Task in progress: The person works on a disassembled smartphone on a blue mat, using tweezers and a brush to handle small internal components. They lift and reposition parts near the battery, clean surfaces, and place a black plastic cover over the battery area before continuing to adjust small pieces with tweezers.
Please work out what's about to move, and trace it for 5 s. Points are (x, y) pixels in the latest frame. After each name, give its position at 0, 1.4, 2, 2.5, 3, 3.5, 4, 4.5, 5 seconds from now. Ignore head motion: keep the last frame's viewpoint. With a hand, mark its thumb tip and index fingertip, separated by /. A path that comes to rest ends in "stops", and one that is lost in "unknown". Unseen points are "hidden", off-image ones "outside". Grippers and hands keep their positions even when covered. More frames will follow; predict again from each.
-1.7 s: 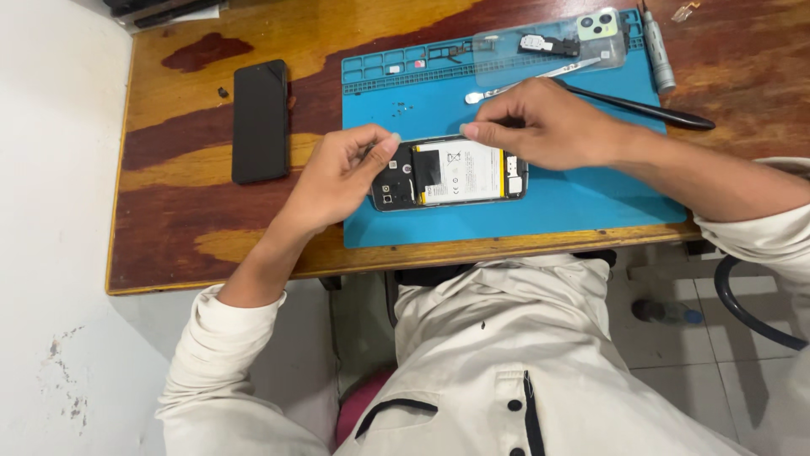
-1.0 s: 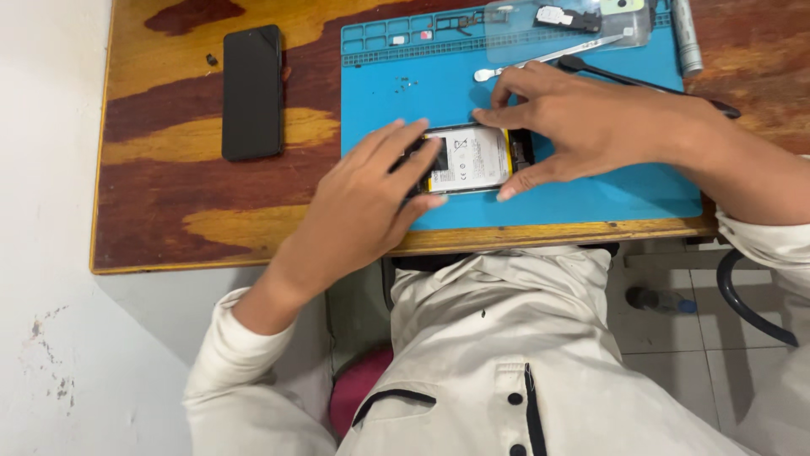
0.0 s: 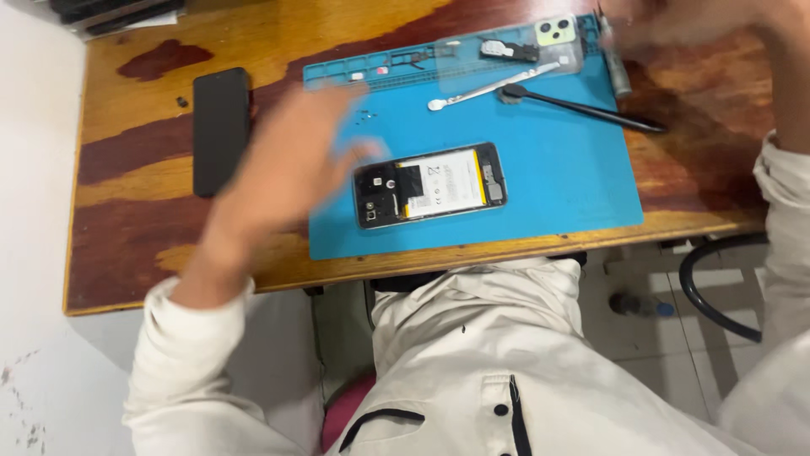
gray precision screwdriver: (614, 60) hidden (502, 61) (501, 60) (559, 58) (529, 84) (497, 105) (483, 104) (523, 56)
tiny screw: hidden hidden (423, 70) (425, 70) (490, 110) (492, 143) hidden hidden hidden
left hand: (383, 159)/(370, 89) (430, 40)/(431, 68) (419, 53)/(424, 87) (421, 57)/(426, 85) (481, 112)/(477, 120) (488, 149)/(488, 143) (455, 135)/(464, 108) (348, 111)/(358, 92) (376, 64)/(372, 68)

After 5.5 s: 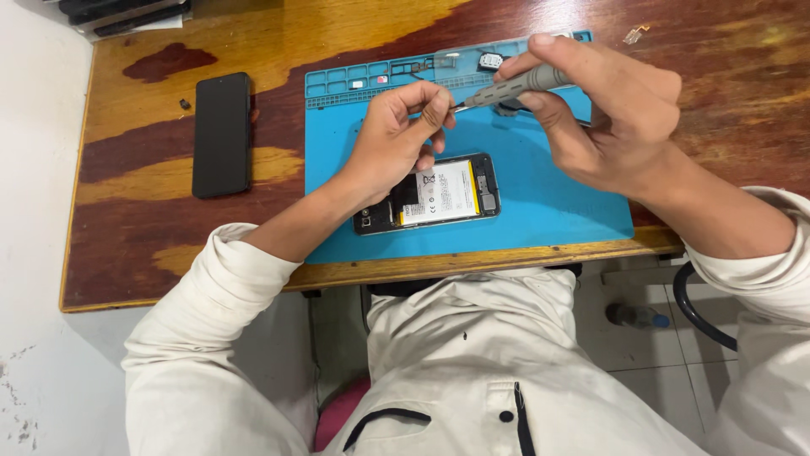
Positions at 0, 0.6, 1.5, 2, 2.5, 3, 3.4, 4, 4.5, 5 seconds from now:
gray precision screwdriver: (513, 89) (512, 89) (530, 173) (520, 181) (515, 179) (518, 185) (527, 186) (535, 170) (559, 137) (565, 132)
tiny screw: (451, 111) (451, 107) (502, 210) hidden hidden hidden hidden hidden hidden hidden
left hand: (446, 99)/(456, 113) (449, 105)/(456, 123) (485, 280)/(496, 212) (347, 97)/(351, 81) (359, 133)/(350, 123) (460, 119)/(454, 126) (475, 118)/(475, 141) (488, 127)/(486, 152) (487, 126)/(481, 155) (494, 139)/(492, 155)
right hand: (527, 84)/(543, 36) (527, 84)/(542, 43) (539, 180)/(521, 132) (542, 181)/(515, 147) (524, 205)/(505, 141) (511, 214)/(489, 154) (525, 206)/(508, 141) (537, 184)/(525, 124) (565, 130)/(603, 94) (567, 123)/(605, 78)

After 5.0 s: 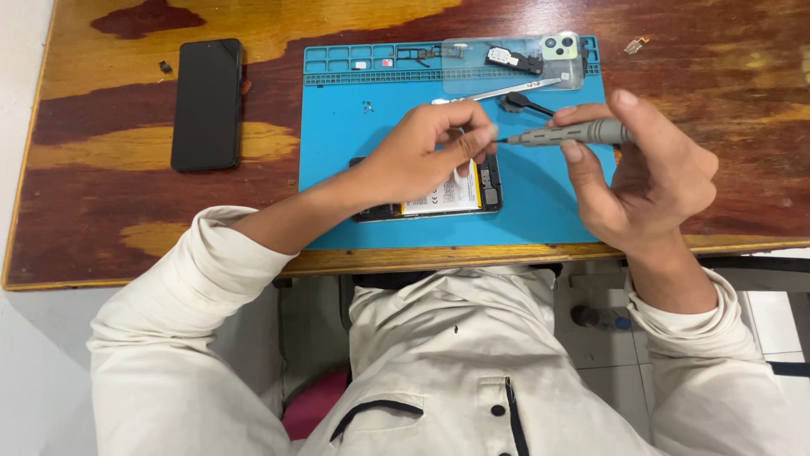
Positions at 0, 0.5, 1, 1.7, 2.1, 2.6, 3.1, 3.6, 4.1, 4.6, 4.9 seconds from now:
gray precision screwdriver: (570, 134) (548, 140) (539, 147) (532, 155) (522, 151) (517, 161) (520, 153) (522, 147) (554, 131) stops
tiny screw: (494, 141) (499, 182) (500, 183) hidden hidden hidden hidden hidden hidden hidden hidden
left hand: (492, 136)/(488, 153) (493, 222)/(497, 187) (491, 223)/(497, 188) (500, 218)/(498, 179) (501, 219)/(497, 188) (498, 218)/(499, 178) (401, 98)/(403, 78) (367, 111)/(362, 100) (388, 75)/(389, 87) (451, 97)/(454, 129) (453, 101)/(456, 131)
right hand: (570, 126)/(618, 83) (550, 140)/(565, 87) (532, 154)/(542, 102) (518, 168)/(521, 111) (518, 161)/(534, 122) (512, 190)/(535, 136) (516, 185)/(529, 134) (512, 171)/(530, 122) (538, 147)/(593, 94) (543, 134)/(648, 108) (540, 138)/(650, 116)

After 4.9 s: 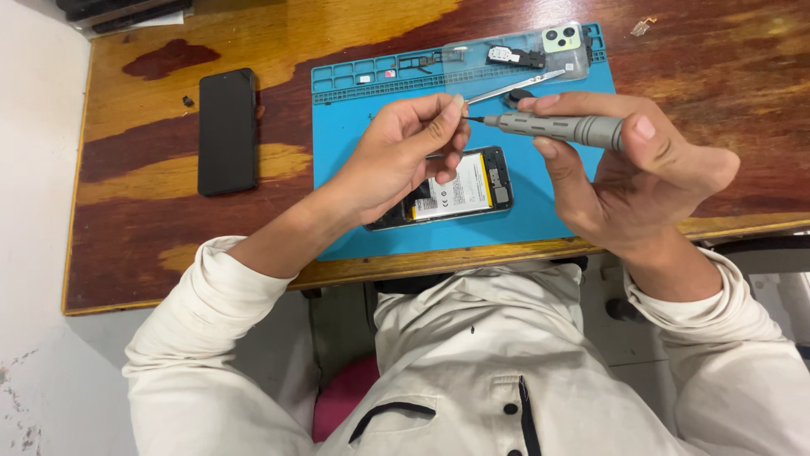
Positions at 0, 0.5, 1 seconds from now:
gray precision screwdriver: (557, 128) (557, 128) (406, 104)
tiny screw: (463, 117) (469, 130) (395, 156)
left hand: (454, 104)/(460, 133) (464, 122)/(471, 141) (383, 164)/(395, 151)
right hand: (542, 133)/(642, 103) (542, 131)/(639, 93) (413, 116)/(402, 58)

